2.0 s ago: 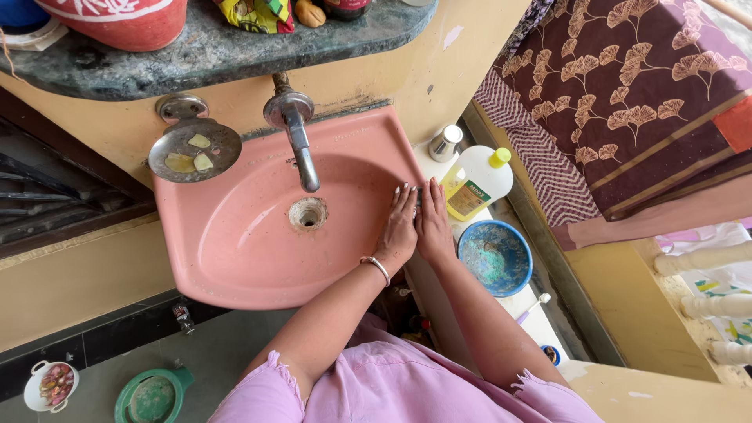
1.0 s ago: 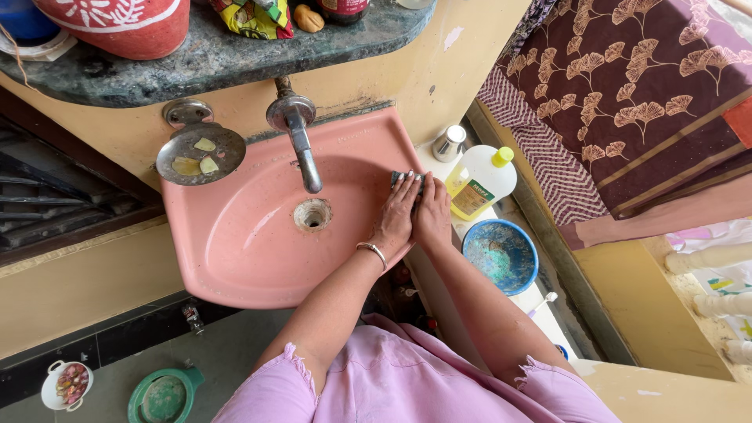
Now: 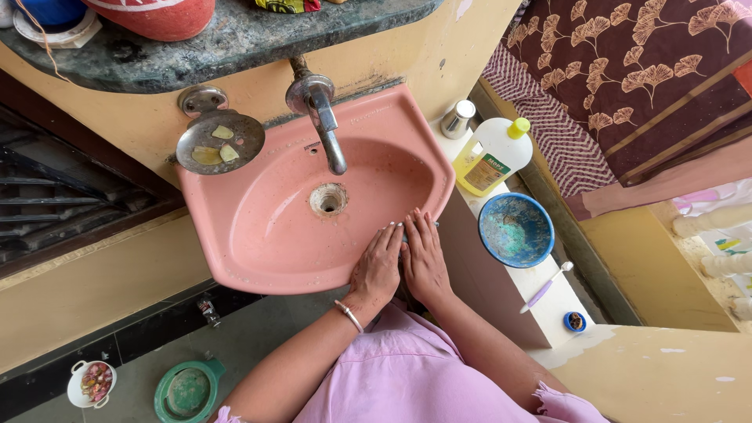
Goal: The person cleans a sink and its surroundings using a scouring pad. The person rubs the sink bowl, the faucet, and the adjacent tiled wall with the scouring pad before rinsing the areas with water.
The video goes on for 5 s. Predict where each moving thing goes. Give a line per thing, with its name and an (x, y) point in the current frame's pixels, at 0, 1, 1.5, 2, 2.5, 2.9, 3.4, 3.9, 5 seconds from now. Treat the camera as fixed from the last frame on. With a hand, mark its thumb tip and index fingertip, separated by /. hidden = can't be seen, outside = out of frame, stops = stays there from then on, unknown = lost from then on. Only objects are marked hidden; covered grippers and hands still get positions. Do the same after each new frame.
grey-blue scouring pad with steel wool: (405, 236) (404, 110) (398, 98) (412, 125) (433, 174) (430, 162) (411, 132) (401, 114) (404, 126)
left hand: (398, 246)/(398, 224) (406, 131)/(411, 107) (398, 121)/(400, 98) (413, 146)/(418, 126) (442, 192)/(437, 168) (441, 187)/(431, 159) (407, 137)/(409, 129) (398, 119)/(398, 112) (406, 141)/(388, 134)
right hand: (404, 245)/(410, 219) (421, 120)/(427, 100) (410, 102)/(413, 80) (425, 140)/(423, 118) (444, 184)/(441, 168) (441, 172)/(436, 158) (422, 139)/(415, 127) (411, 119)/(403, 112) (419, 125)/(411, 120)

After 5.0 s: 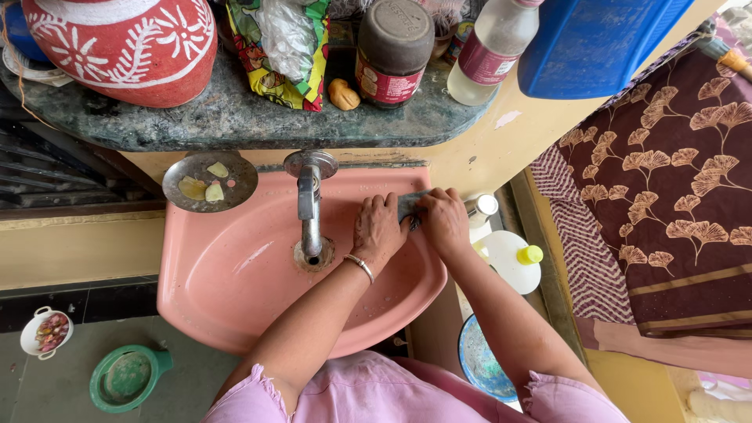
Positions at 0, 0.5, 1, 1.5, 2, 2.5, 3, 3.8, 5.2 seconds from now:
grey-blue scouring pad with steel wool: (409, 207) (398, 180) (353, 177) (398, 180) (409, 220) (409, 194) (388, 180) (397, 187) (402, 186)
left hand: (406, 222)/(391, 208) (396, 198)/(387, 194) (344, 194)/(336, 184) (386, 184)/(386, 182) (395, 223)/(398, 221) (397, 197)/(395, 196) (379, 185)/(375, 183) (383, 193)/(385, 191) (388, 189)/(389, 187)
right hand: (424, 210)/(418, 203) (412, 182)/(407, 175) (368, 181)/(362, 169) (413, 183)/(409, 180) (419, 229)/(417, 223) (420, 200)/(420, 196) (399, 181)/(392, 172) (409, 194)/(406, 191) (411, 192)/(410, 187)

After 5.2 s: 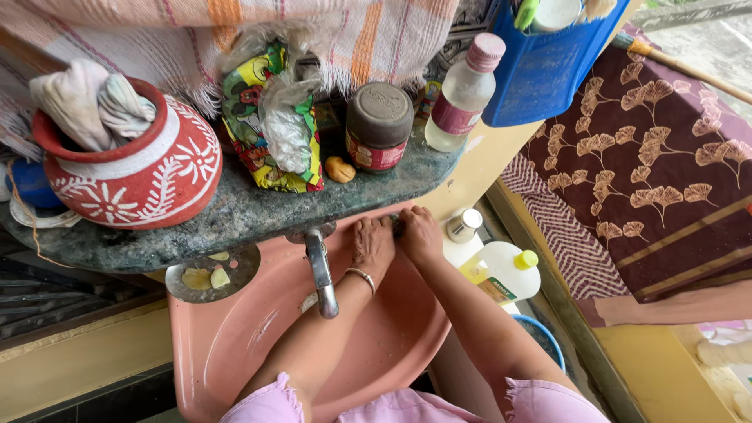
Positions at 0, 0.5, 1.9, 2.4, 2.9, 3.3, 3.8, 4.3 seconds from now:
grey-blue scouring pad with steel wool: (396, 223) (398, 232) (394, 229) (393, 230) (396, 232) (403, 240) (391, 220) (366, 222)
left hand: (383, 229)/(383, 227) (383, 240)/(384, 237) (380, 233)/(379, 230) (380, 241)/(379, 238) (385, 241)/(385, 238) (389, 251)/(389, 250) (378, 230)/(379, 229) (355, 234)/(356, 232)
right hand: (406, 227)/(404, 222) (411, 236)/(408, 232) (401, 227)/(398, 224) (402, 233)/(398, 227) (414, 233)/(404, 229) (417, 247)/(409, 238) (399, 232)/(398, 212) (384, 230)/(374, 214)

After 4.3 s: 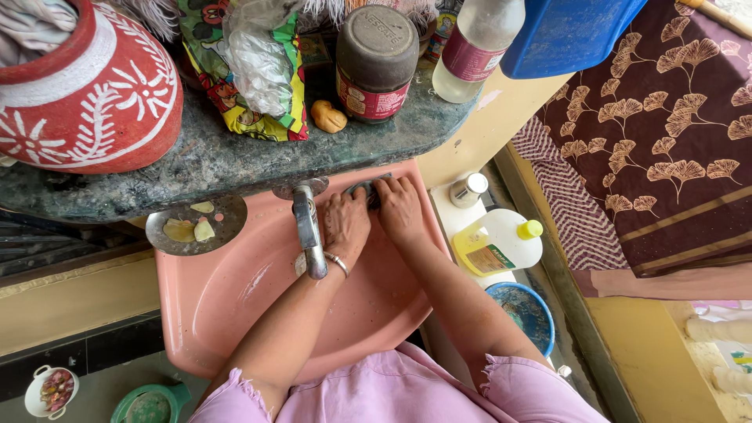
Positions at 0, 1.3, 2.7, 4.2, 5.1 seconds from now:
grey-blue scouring pad with steel wool: (369, 192) (396, 267) (392, 192) (393, 188) (402, 188)
left hand: (356, 203)/(358, 201) (385, 269)/(388, 282) (359, 256)/(364, 281) (366, 262)/(371, 287) (364, 253)/(368, 279)
right hand: (388, 201)/(378, 183) (426, 253)/(398, 250) (397, 202)/(395, 190) (399, 188)/(398, 186) (403, 197)/(413, 189)

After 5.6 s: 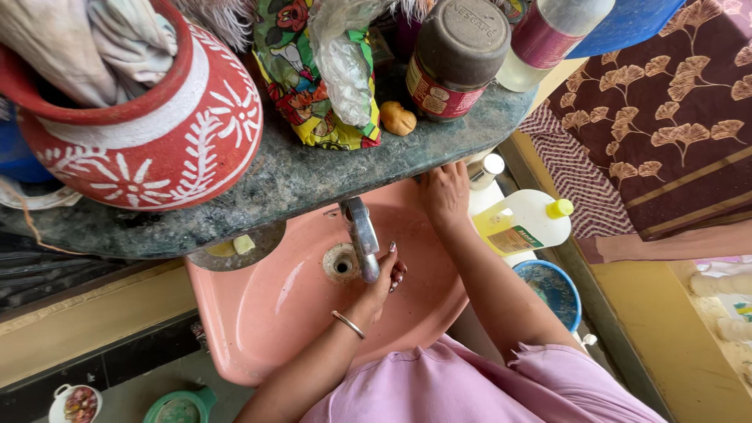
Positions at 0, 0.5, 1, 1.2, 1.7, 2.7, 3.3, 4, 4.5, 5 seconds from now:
grey-blue scouring pad with steel wool: (418, 177) (413, 168) (408, 165) (413, 167) (412, 171) (443, 209) (425, 197) (427, 216) (419, 173) (412, 176)
right hand: (424, 173)/(428, 165) (419, 167)/(424, 163) (414, 166)/(418, 162) (419, 169)/(424, 160) (418, 171)/(422, 167) (440, 208)/(450, 206) (425, 203)/(427, 172) (432, 229)/(430, 210) (423, 184)/(423, 174) (418, 180)/(417, 177)

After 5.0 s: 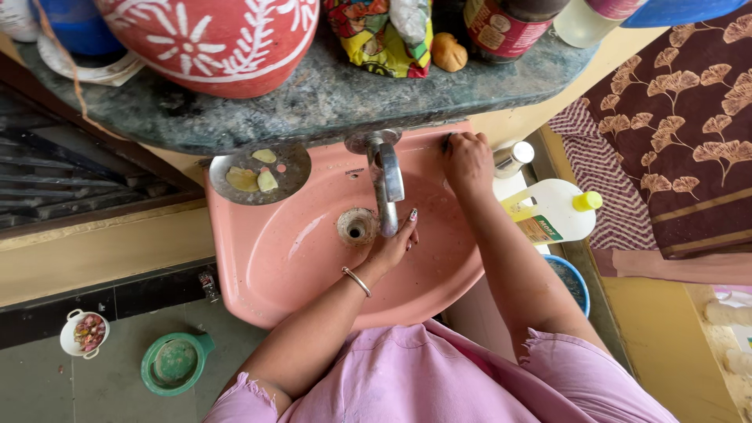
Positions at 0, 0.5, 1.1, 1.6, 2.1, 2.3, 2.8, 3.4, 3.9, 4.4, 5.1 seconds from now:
grey-blue scouring pad with steel wool: (449, 143) (457, 136) (454, 145) (453, 146) (452, 145) (453, 148) (490, 147) (466, 169) (473, 133) (470, 159) (464, 202)
left hand: (415, 214)/(413, 241) (414, 215)/(408, 235) (415, 217)/(412, 238) (408, 215)/(405, 236) (408, 216)/(405, 242) (410, 216)/(405, 244) (406, 218)/(402, 225) (416, 222)/(410, 246) (414, 224)/(407, 244) (425, 223)/(416, 245) (416, 231)/(407, 247)
right hand: (454, 148)/(453, 146) (457, 144)/(455, 135) (460, 154)/(455, 148) (461, 149)/(460, 146) (456, 147)/(456, 143) (456, 153)/(454, 147) (488, 145)/(490, 141) (465, 191)/(461, 169) (475, 135)/(472, 142) (493, 184)/(477, 183) (468, 220)/(476, 192)

